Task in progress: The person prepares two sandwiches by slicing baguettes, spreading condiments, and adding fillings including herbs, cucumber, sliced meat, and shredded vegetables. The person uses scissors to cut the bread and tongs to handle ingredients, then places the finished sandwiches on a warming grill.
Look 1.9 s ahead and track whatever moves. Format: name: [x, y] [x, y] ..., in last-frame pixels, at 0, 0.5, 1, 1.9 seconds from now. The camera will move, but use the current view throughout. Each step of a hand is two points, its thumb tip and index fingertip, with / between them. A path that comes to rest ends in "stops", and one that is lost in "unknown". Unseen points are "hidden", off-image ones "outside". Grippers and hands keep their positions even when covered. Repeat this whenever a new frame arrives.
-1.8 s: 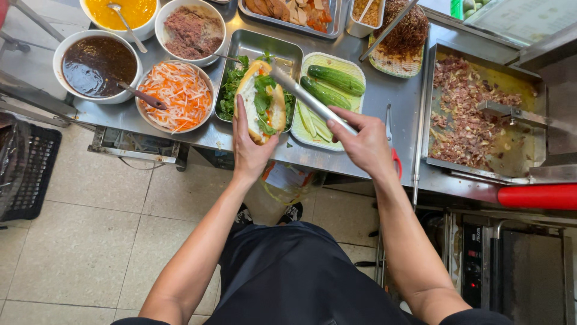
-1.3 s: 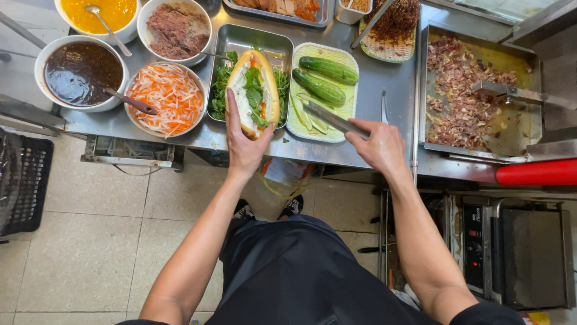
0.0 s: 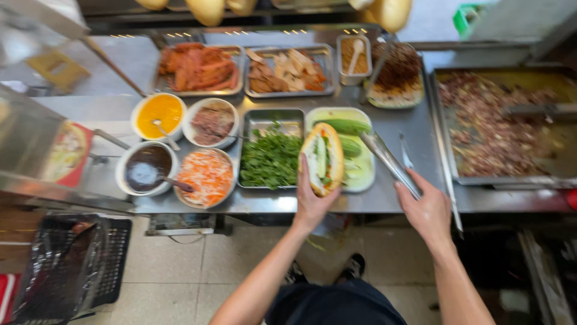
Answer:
baguette sandwich: [323, 159] [395, 166] [409, 159] [398, 162]
metal tongs: [390, 164] [436, 179] [465, 163] [425, 171]
cucumber slice: [322, 157] [394, 164] [408, 158] [397, 162]
left hand: [340, 188]/[300, 152] [404, 195]/[371, 158] [410, 187]/[391, 146] [412, 191]/[410, 191]
right hand: [397, 185]/[409, 169] [449, 202]/[455, 187] [469, 182]/[479, 169] [428, 199]/[429, 188]

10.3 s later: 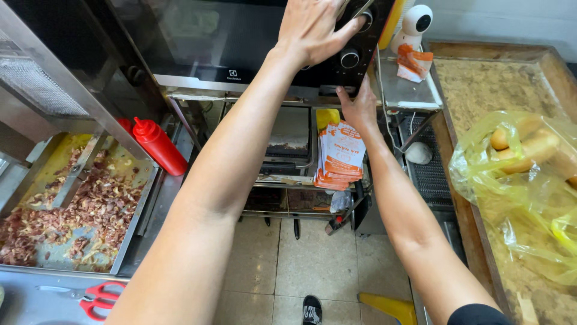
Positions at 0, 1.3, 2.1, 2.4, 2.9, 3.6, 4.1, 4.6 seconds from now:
metal tongs: hidden [251, 72] [255, 88] [307, 199] [136, 312] [85, 275] outside outside
black microwave door: [221, 45] [97, 107] [150, 97] [213, 123] [190, 126] stops
sausage piece: hidden [237, 47] [220, 46] [167, 148] [82, 308] [52, 269] [38, 273] [38, 273]
left hand: [362, 21]/[347, 1] [98, 206]/[98, 181] [229, 148]/[211, 121] [328, 127]/[314, 86] outside [106, 295]/[126, 289] outside outside
right hand: [338, 89]/[360, 67] [252, 89]/[265, 79] [270, 111]/[272, 92] [313, 211]/[315, 192] [165, 320]/[158, 297] [103, 282]/[102, 263] [77, 319]/[77, 315] [66, 312]/[63, 302]

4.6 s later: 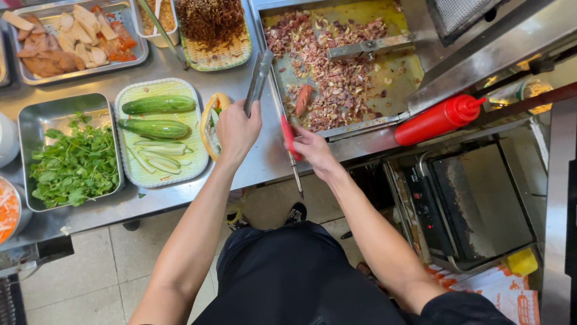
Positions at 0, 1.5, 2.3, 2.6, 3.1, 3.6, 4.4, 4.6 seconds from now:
metal tongs: [257, 84] [292, 113] [288, 104] [288, 106] [289, 115] [298, 125] [292, 117] [300, 107]
red-handled scissors: [286, 126] [326, 131] [326, 129] [326, 132] [327, 129] [330, 133] [353, 115] [353, 121]
sausage piece: [303, 99] [315, 89] [309, 87] [310, 90] [309, 98] [315, 109] [304, 117] [304, 94]
left hand: [258, 103]/[252, 104] [292, 116]/[292, 132] [288, 107]/[291, 116] [287, 109]/[291, 120] [290, 117]/[294, 130] [296, 132]/[298, 145] [294, 125]/[300, 129] [298, 126]/[301, 122]
right hand: [287, 144]/[286, 129] [324, 135]/[315, 140] [327, 135]/[316, 135] [325, 136]/[316, 137] [325, 134]/[315, 138] [329, 138]/[319, 140] [335, 132]/[345, 122] [308, 138]/[309, 123]

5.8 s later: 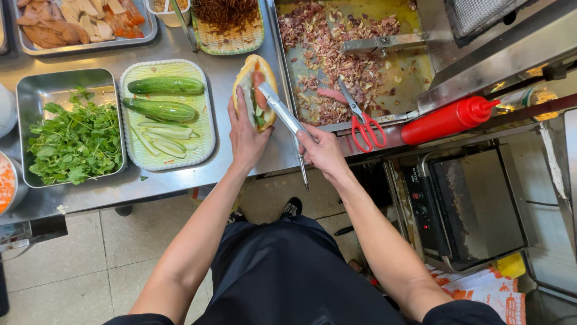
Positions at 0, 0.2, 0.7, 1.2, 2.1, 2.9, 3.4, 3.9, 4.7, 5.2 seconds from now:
baguette sandwich: [256, 92] [268, 95] [283, 97] [305, 94] [296, 98] [62, 164] outside outside outside outside
metal tongs: [284, 112] [294, 105] [363, 112] [351, 108] [338, 120] [167, 153] outside outside outside outside
sausage piece: [260, 88] [270, 87] [284, 85] [303, 81] [291, 81] [54, 138] outside outside outside outside
sausage piece: [331, 95] [331, 95] [336, 93] [322, 82] [302, 114] [110, 161] outside outside outside outside
cucumber slice: [257, 105] [271, 107] [289, 103] [310, 97] hidden hidden hidden hidden hidden hidden
left hand: [271, 127]/[235, 86] [283, 133]/[251, 90] [302, 132]/[262, 88] [320, 127]/[286, 85] [322, 132]/[275, 95] [131, 185]/[13, 182] outside outside outside outside
right hand: [297, 134]/[291, 124] [304, 126]/[302, 116] [372, 126]/[375, 106] [375, 129]/[368, 119] [366, 142]/[363, 119] [169, 197]/[164, 164] outside outside outside outside

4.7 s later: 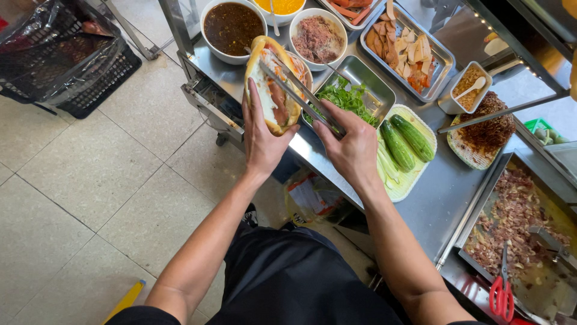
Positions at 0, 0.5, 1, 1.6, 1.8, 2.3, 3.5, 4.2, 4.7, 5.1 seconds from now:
baguette sandwich: [272, 85] [260, 85] [284, 88] [282, 89] [269, 92] [221, 77] [214, 25] [224, 26] [209, 59] [240, 52]
metal tongs: [302, 95] [309, 130] [321, 113] [362, 127] [356, 120] [353, 125] stops
sausage piece: [275, 75] [257, 70] [282, 69] [279, 71] [264, 74] [216, 58] hidden [220, 0] [205, 38] [238, 30]
sausage piece: [280, 108] [270, 104] [292, 111] [292, 107] [279, 110] [231, 96] [225, 45] [231, 55] [215, 81] [242, 77]
wooden-handled ladle: [266, 72] [266, 72] [266, 72] [266, 72] [266, 72] [269, 54] [276, 17] outside [260, 31] [273, 65]
bunch of shredded carrot and radish: [270, 65] [260, 81] [287, 86] [286, 89] [272, 91] [225, 78] [219, 28] [226, 26] [211, 59] [242, 53]
left hand: [298, 126]/[248, 79] [289, 122]/[232, 74] [314, 132]/[259, 82] [286, 122]/[252, 91] [274, 121]/[238, 91] [222, 111]/[191, 75] [213, 56]/[186, 17] [219, 80]/[193, 19] [207, 98]/[185, 51] [228, 94]/[214, 43]
right hand: [316, 125]/[325, 99] [325, 158]/[331, 132] [336, 145]/[342, 120] [374, 145]/[381, 132] [365, 143]/[375, 130] [275, 60]/[278, 54] [350, 39]/[343, 34] [364, 26]/[359, 15] [290, 71]/[294, 60] [279, 80]/[283, 70]

